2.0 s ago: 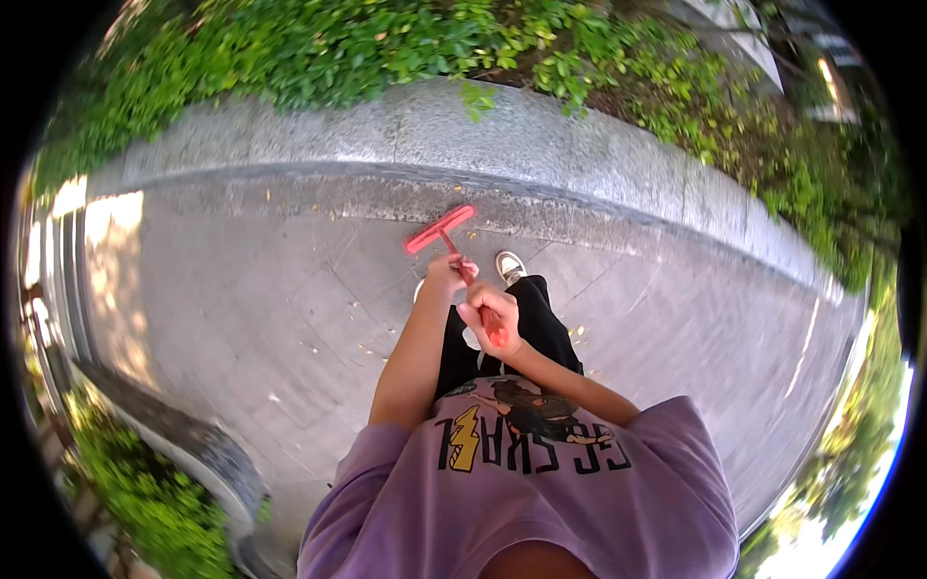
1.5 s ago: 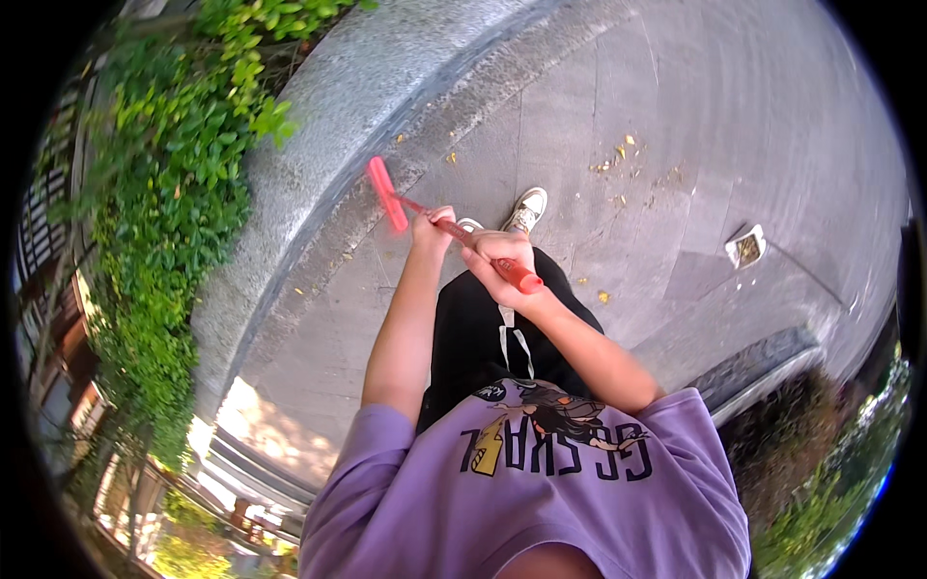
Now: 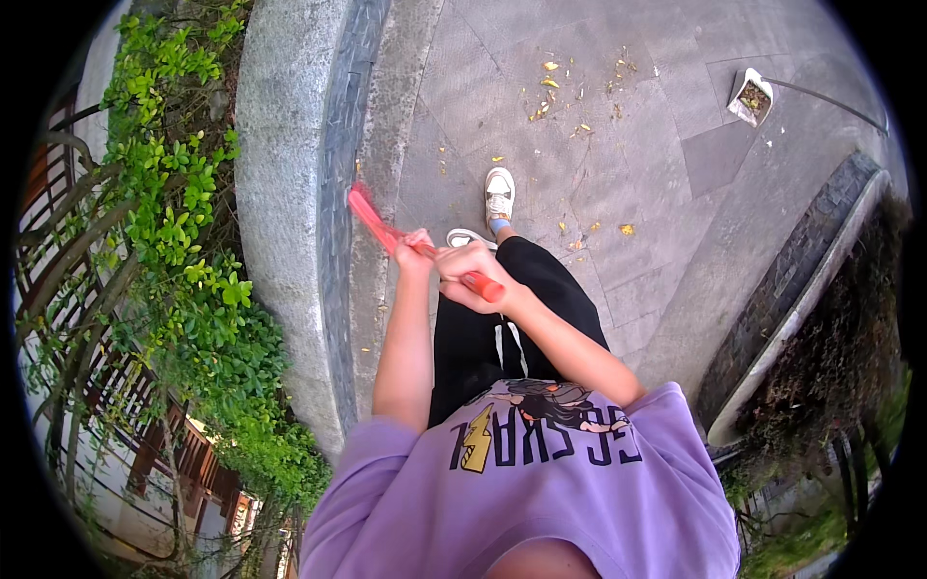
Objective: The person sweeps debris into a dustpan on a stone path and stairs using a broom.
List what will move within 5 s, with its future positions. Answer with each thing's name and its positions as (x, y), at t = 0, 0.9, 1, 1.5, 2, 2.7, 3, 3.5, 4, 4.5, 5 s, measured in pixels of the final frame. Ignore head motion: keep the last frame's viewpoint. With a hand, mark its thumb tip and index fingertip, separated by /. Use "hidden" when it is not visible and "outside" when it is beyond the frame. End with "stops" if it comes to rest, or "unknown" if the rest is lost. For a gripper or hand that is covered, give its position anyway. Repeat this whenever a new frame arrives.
red broom: (426, 250) (452, 195) (475, 178) (499, 171) (576, 161) (640, 172) (613, 139) (605, 106) (598, 7) (672, 101) (736, 40)
left hand: (403, 232)/(406, 238) (412, 162)/(424, 169) (438, 148)/(447, 155) (450, 144)/(465, 151) (560, 173)/(582, 187) (616, 181)/(630, 198) (551, 94)/(569, 113) (573, 139)/(580, 157) (555, 13)/(559, 19) (623, 89)/(628, 95) (674, 17)/(680, 16)
right hand: (446, 287)/(471, 279) (484, 237)/(509, 245) (516, 217)/(535, 232) (570, 229)/(591, 246) (703, 310)/(708, 326) (737, 315)/(729, 338) (704, 229)/(702, 265) (673, 224)/(660, 258) outside/(676, 37) (772, 136)/(765, 158) (838, 67)/(842, 106)

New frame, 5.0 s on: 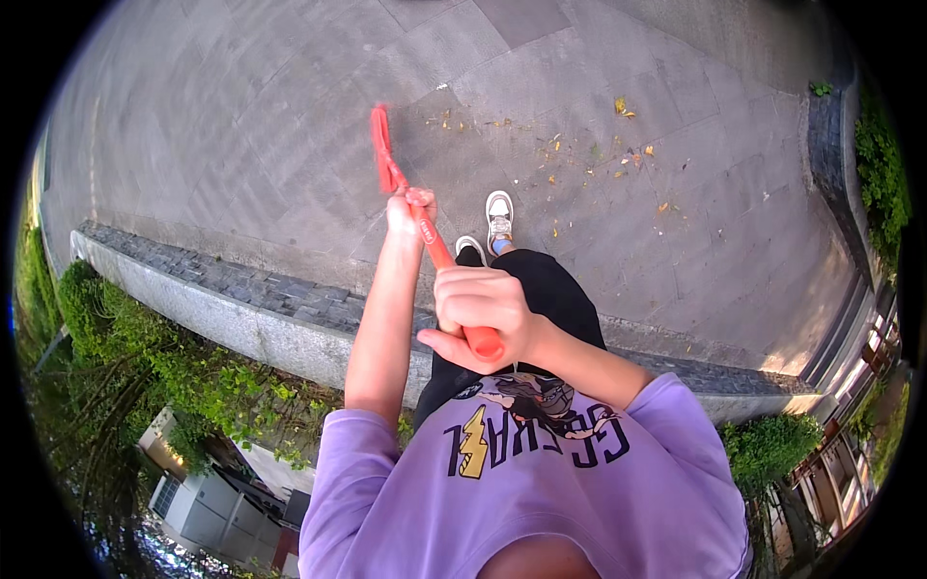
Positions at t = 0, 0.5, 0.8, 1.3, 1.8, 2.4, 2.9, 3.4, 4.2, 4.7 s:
red broom: (424, 224) (335, 162) (410, 115) (397, 113) (570, 150) (589, 149) (700, 190) (605, 83) (631, 57) (721, 94)
left hand: (404, 183)/(404, 192) (340, 146)/(334, 152) (413, 112)/(417, 118) (396, 111)/(398, 116) (545, 134)/(553, 144) (539, 130)/(547, 136) (642, 157)/(651, 168) (562, 75)/(564, 78) (584, 62)/(590, 66) (674, 83)/(681, 90)
right hand: (429, 333)/(471, 329) (300, 192)/(335, 191) (382, 116)/(402, 132) (377, 138)/(411, 150) (605, 176)/(629, 200) (657, 189)/(676, 216) (784, 265)/(779, 296) (670, 79)/(688, 106) (701, 54)/(716, 76) (791, 129)/(793, 149)

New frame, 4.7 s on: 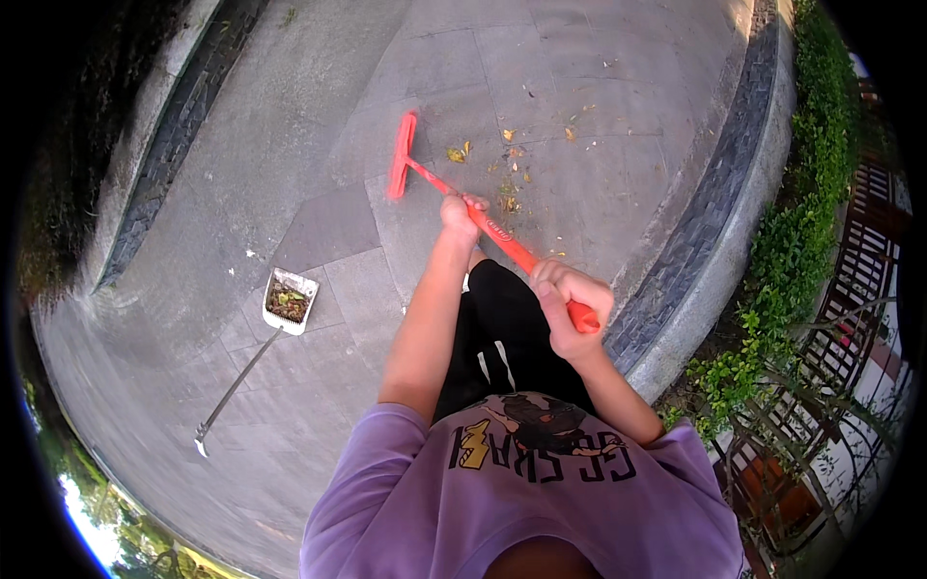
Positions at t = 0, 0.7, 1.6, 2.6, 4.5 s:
red broom: (478, 217) (574, 195) (595, 334) (556, 318) (633, 295)
left hand: (449, 186)/(460, 192) (537, 177)/(547, 190) (568, 379)/(539, 353) (582, 395)/(591, 390) (675, 370)/(686, 370)
right hand: (542, 282)/(565, 307) (649, 248)/(654, 277) (537, 314)/(517, 305) (539, 276)/(542, 277) (592, 256)/(594, 257)

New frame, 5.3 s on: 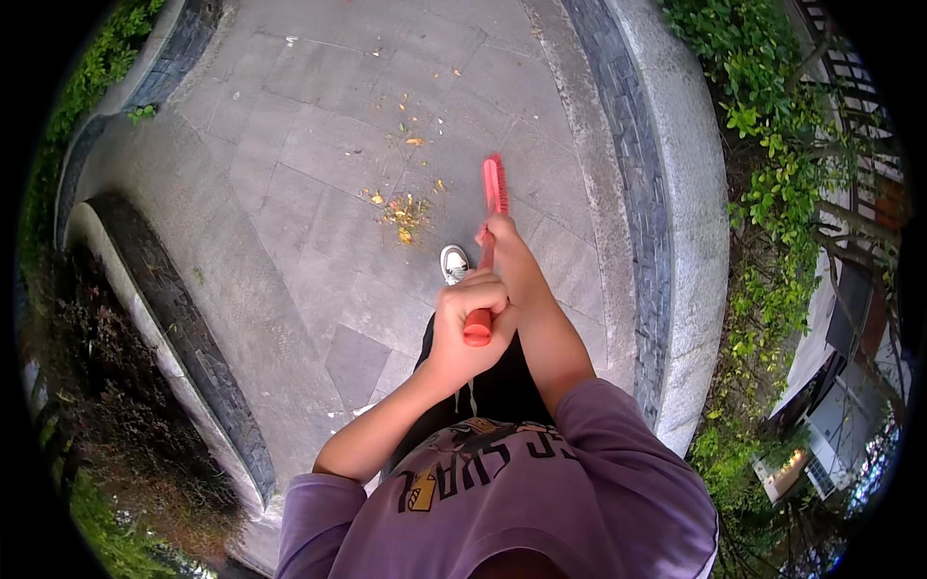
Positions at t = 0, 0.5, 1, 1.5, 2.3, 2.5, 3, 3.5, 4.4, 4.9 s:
red broom: (488, 249) (552, 160) (540, 143) (543, 179) (389, 495) (382, 531) (360, 555) (353, 532) (461, 551) (474, 551)
left hand: (503, 306)/(483, 315) (562, 193)/(537, 204) (608, 132)/(597, 131) (620, 298)/(587, 246) (444, 576)/outside (423, 574)/outside outside (384, 568)/(372, 574) (377, 540)/(378, 540) (369, 539)/(369, 541)
right hand: (481, 219)/(479, 219) (551, 138)/(548, 138) (513, 147)/(512, 145) (498, 163)/(501, 160) (363, 427)/(365, 428) (376, 483)/(379, 486) (358, 522)/(359, 523) (349, 533)/(351, 531) (465, 551)/(464, 551) (474, 550)/(474, 551)

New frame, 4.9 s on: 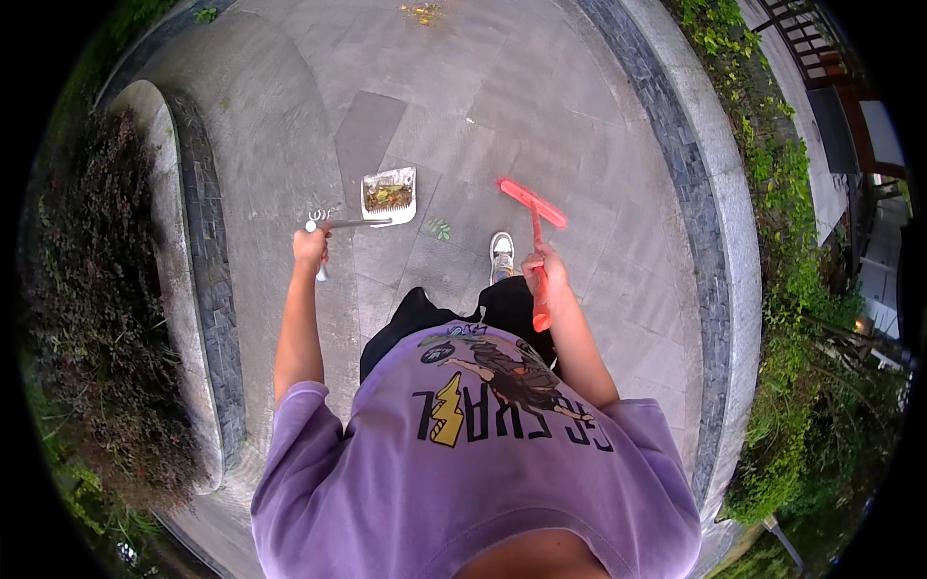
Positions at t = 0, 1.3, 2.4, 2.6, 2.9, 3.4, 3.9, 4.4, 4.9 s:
red broom: (537, 243) (408, 323) (505, 171) (507, 144) (493, 82) outside outside outside outside
white long-handled dustpan: (388, 197) (384, 260) (364, 150) (362, 116) (366, 78) (355, 47) (350, 19) (361, 11) (360, 14)
green leaf sprig: (439, 230) (368, 263) (358, 127) (356, 81) (359, 33) outside outside outside outside
left hand: (328, 223)/(326, 239) (284, 319)/(281, 314) (267, 163)/(257, 173) (264, 101)/(252, 111) (267, 44)/(256, 52) outside outside outside outside
right hand: (537, 242)/(538, 248) (409, 326)/(408, 332) (509, 174)/(496, 172) (515, 138)/(505, 135) (513, 74)/(498, 73) outside outside outside outside

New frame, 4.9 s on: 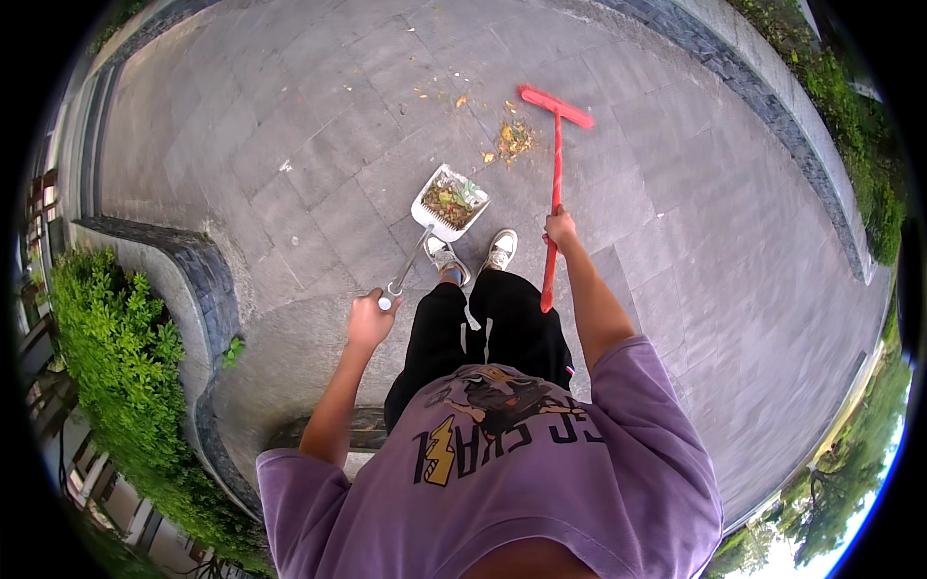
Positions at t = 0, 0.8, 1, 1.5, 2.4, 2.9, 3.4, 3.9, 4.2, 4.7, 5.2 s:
red broom: (556, 191) (566, 193) (563, 193) (565, 195) (555, 192) (504, 242) (539, 208) (543, 258) (554, 258) (548, 176) (565, 243)
white long-handled dustpan: (449, 203) (489, 194) (485, 193) (475, 204) (485, 192) (472, 195) (474, 189) (471, 190) (480, 185) (472, 183) (473, 182)
pile of dry leaves: (513, 139) (513, 139) (513, 139) (513, 139) (510, 136) (471, 174) stops
green leaf sprig: (465, 193) (503, 182) (501, 182) (493, 192) (504, 182) hidden hidden hidden hidden hidden hidden
left hand: (399, 300)/(382, 302) (416, 251)/(399, 254) (425, 236)/(408, 237) (390, 245)/(375, 243) (417, 234)/(404, 230) (427, 220)/(412, 216) (430, 228)/(410, 228) (433, 231)/(412, 232) (431, 232)/(411, 247) (426, 242)/(408, 244) (434, 238)/(416, 240)
right hand: (551, 218)/(552, 210) (561, 218)/(560, 211) (559, 219)/(557, 212) (560, 219)/(558, 215) (549, 219)/(546, 214) (504, 269)/(498, 268) (545, 239)/(544, 238) (555, 289)/(548, 287) (564, 291)/(559, 279) (552, 203)/(551, 203) (576, 275)/(570, 266)

